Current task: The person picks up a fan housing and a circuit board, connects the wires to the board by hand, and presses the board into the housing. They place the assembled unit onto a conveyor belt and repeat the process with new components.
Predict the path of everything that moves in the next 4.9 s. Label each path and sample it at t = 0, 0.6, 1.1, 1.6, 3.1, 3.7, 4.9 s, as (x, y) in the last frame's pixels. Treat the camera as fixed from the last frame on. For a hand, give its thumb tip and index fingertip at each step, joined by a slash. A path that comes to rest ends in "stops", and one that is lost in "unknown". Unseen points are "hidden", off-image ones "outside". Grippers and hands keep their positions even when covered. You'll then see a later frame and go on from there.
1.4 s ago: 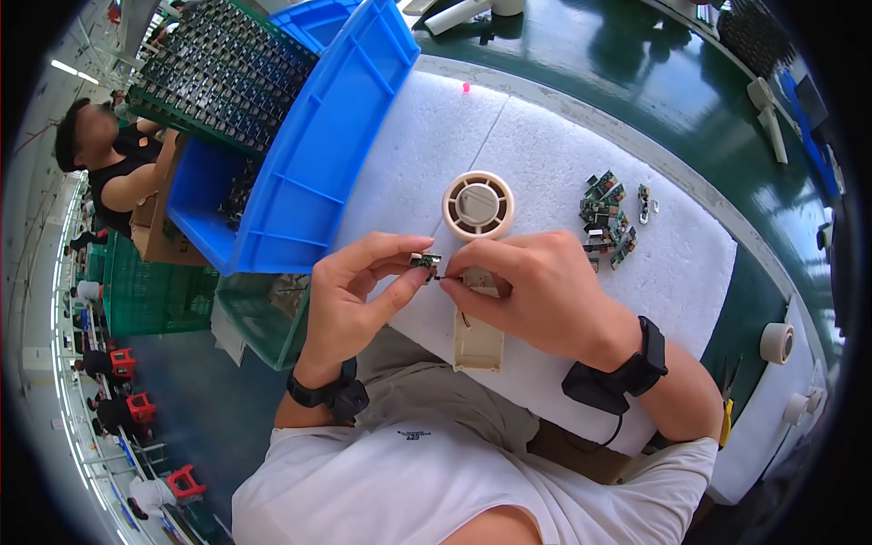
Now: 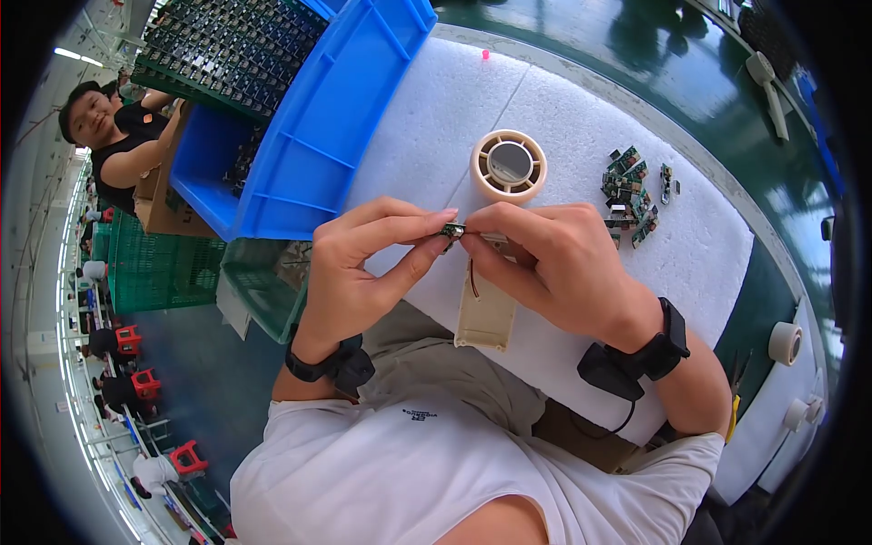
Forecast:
cream handheld fan housing: (499, 225) (499, 223) (486, 222) (489, 227) (487, 225) (492, 227) (597, 29)
small green circuit board: (452, 232) (453, 237) (443, 219) (453, 229) (465, 232) (469, 235) (580, 16)
left hand: (434, 244)/(449, 212) (437, 253)/(453, 228) (434, 232)/(448, 203) (440, 234)/(452, 207) (436, 241)/(459, 222) (444, 252)/(470, 230) (586, 26)/(573, 3)
right hand: (478, 250)/(474, 233) (475, 254)/(481, 239) (477, 276)/(471, 254) (473, 290)/(458, 280) (492, 244)/(483, 230) (490, 248)/(487, 236) (457, 281)/(472, 281)

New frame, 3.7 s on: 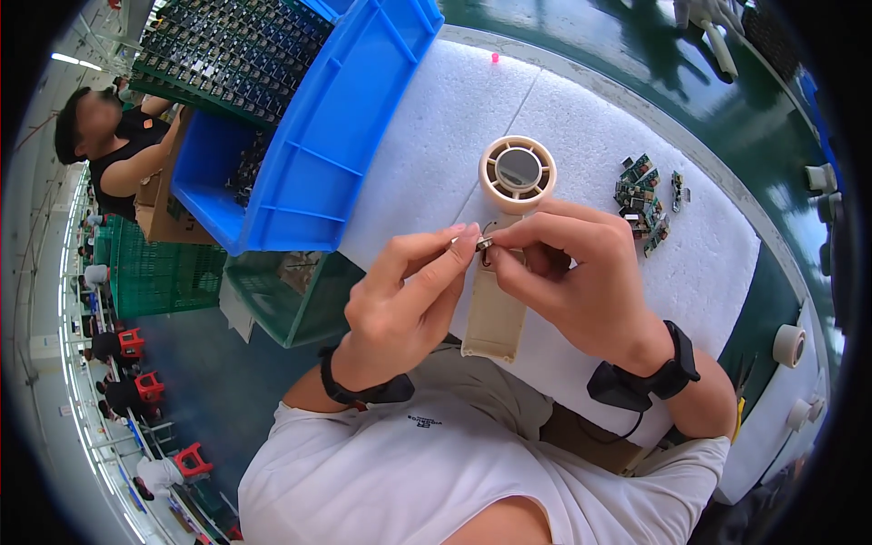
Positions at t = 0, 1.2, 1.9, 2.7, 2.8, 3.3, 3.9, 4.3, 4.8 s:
cream handheld fan housing: (507, 237) (604, 29) outside stops
small green circuit board: (484, 245) (588, 16) outside stops
cream handheld fan housing: hidden hidden hidden (803, 106) hidden (534, 150) (533, 197) (533, 210) (526, 219)
left hand: (456, 260)/(483, 239) (594, 27)/(579, 2) (775, 126)/(769, 93) (748, 24)/(746, 34) unknown
right hand: (503, 257)/(500, 245) (475, 295)/(489, 294) (406, 288)/(410, 273) (410, 280)/(379, 247) (409, 282)/(418, 264) (477, 283)/(472, 269) (490, 237)/(485, 212) (476, 247)/(493, 251) (489, 269)/(498, 259)

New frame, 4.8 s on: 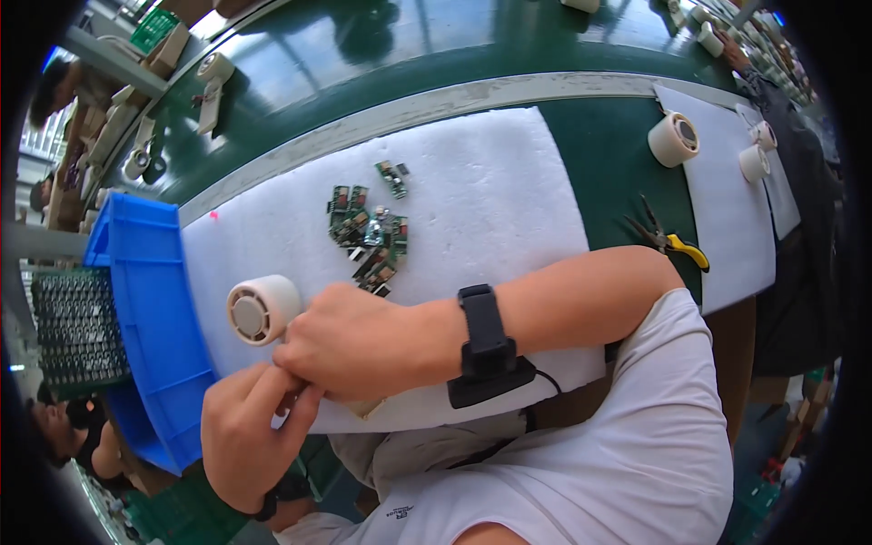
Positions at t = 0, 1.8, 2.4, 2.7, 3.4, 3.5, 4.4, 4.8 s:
cream handheld fan housing: (292, 334) (269, 357) (270, 355) (274, 351) (256, 371) (259, 366) (264, 353) (285, 341)
left hand: (301, 389)/(281, 388) (287, 369)/(269, 346) (290, 373)/(267, 353) (292, 369)/(262, 355) (278, 367)/(261, 343) (278, 364)/(263, 340) (296, 364)/(271, 346) (296, 368)/(271, 350)
right hand: (312, 380)/(315, 366) (302, 352)/(292, 342) (296, 354)/(282, 352) (299, 359)/(288, 350) (304, 376)/(280, 378) (311, 375)/(287, 379) (305, 334)/(294, 343) (302, 347)/(293, 346)

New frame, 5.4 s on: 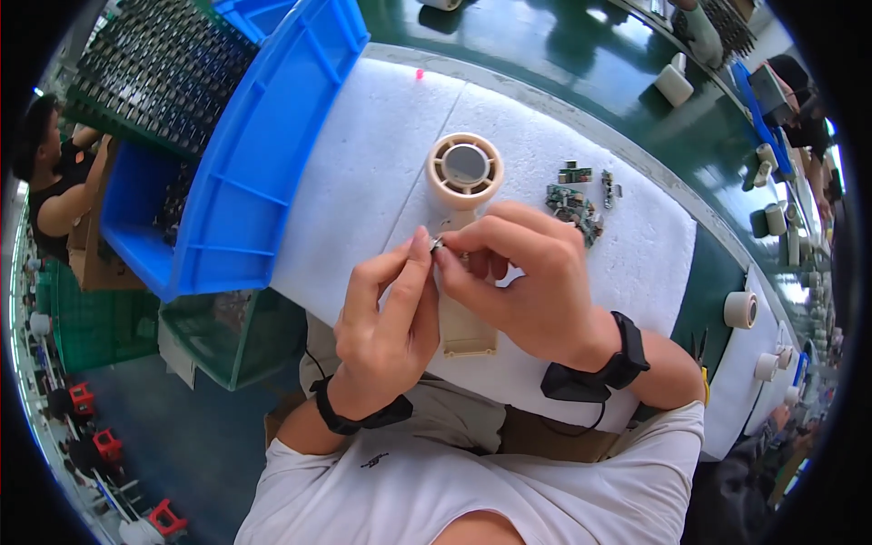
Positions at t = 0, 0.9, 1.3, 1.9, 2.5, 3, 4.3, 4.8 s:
cream handheld fan housing: (465, 232) (498, 32) (495, 24) outside stops
small green circuit board: (436, 245) (471, 22) (445, 13) (410, 4) stops
cream handheld fan housing: hidden (770, 161) (770, 161) (761, 147) (762, 146) (765, 140) (473, 201) (489, 207)
small green circuit board: hidden hidden hidden hidden hidden hidden (540, 175) (389, 299)
left hand: (421, 267)/(433, 234) (531, 29)/(518, 13) (556, 10)/outside (740, 163)/(733, 146) (755, 122)/(752, 115) (537, 164)/(562, 167) (542, 196)/(551, 177) (412, 293)/(393, 292)
right hand: (452, 254)/(455, 245) (431, 262)/(426, 248) (397, 295)/(390, 287) (372, 276)/(353, 244) (379, 298)/(362, 284) (424, 253)/(428, 245) (430, 282)/(411, 261) (425, 281)/(416, 265)

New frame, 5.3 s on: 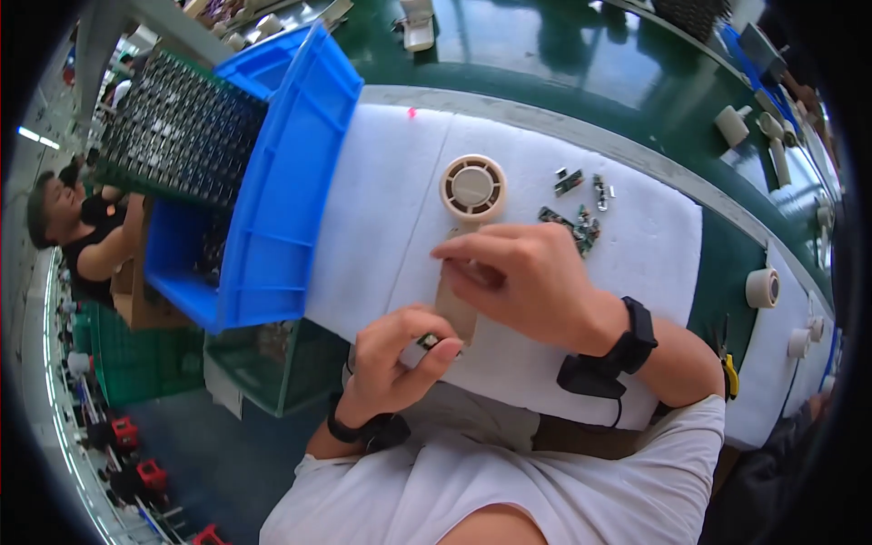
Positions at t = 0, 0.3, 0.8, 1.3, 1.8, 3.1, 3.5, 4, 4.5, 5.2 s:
cream handheld fan housing: (465, 238) (461, 249) (462, 249) (468, 252) (461, 253) stops
small green circuit board: (432, 342) (379, 292) (401, 269) (419, 269) (419, 271) (408, 261) (406, 257) (409, 257) (422, 261) (421, 264)
left hand: (456, 347)/(447, 335) (415, 296)/(416, 273) (429, 282)/(416, 231) (423, 288)/(421, 247) (422, 289)/(423, 253) (420, 284)/(408, 250) (421, 276)/(417, 243) (419, 274)/(419, 243) (425, 275)/(429, 246) (422, 279)/(424, 250)
right hand: (458, 274)/(447, 257) (456, 272)/(445, 255) (459, 276)/(444, 260) (460, 282)/(458, 266) (455, 274)/(451, 262) (449, 296)/(433, 259) (457, 278)/(432, 257) (453, 297)/(419, 283) (464, 268)/(451, 220) (459, 265)/(443, 220)

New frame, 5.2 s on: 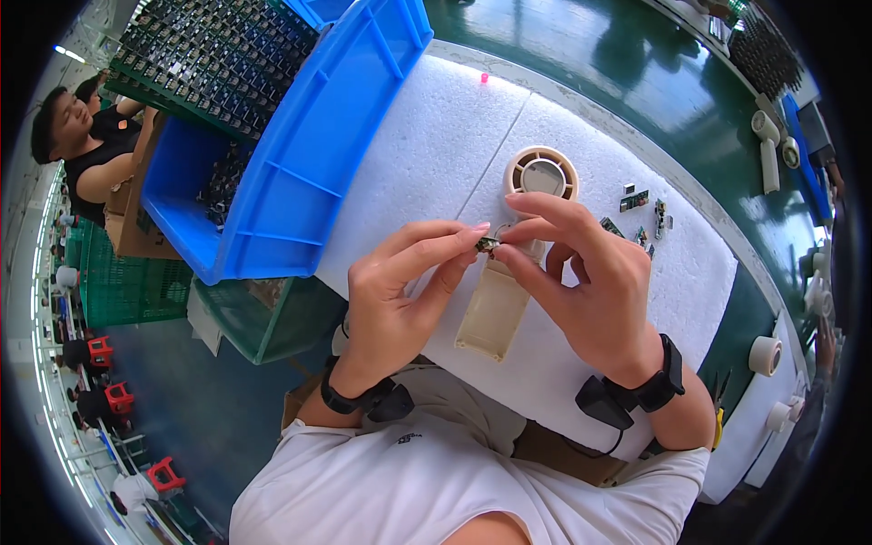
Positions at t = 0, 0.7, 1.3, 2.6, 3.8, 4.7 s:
cream handheld fan housing: (518, 248) (512, 248) (524, 253) (564, 30) hidden hidden
small green circuit board: (488, 245) (489, 263) (505, 248) hidden hidden hidden
left hand: (465, 258)/(481, 228) (449, 264)/(481, 245) (477, 271)/(494, 239) (580, 39)/(574, 27) unknown
right hand: (513, 253)/(516, 200) (502, 269)/(507, 239) (510, 266)/(536, 223) (447, 351)/(476, 333) (445, 352)/(455, 339) (445, 358)/(457, 342)

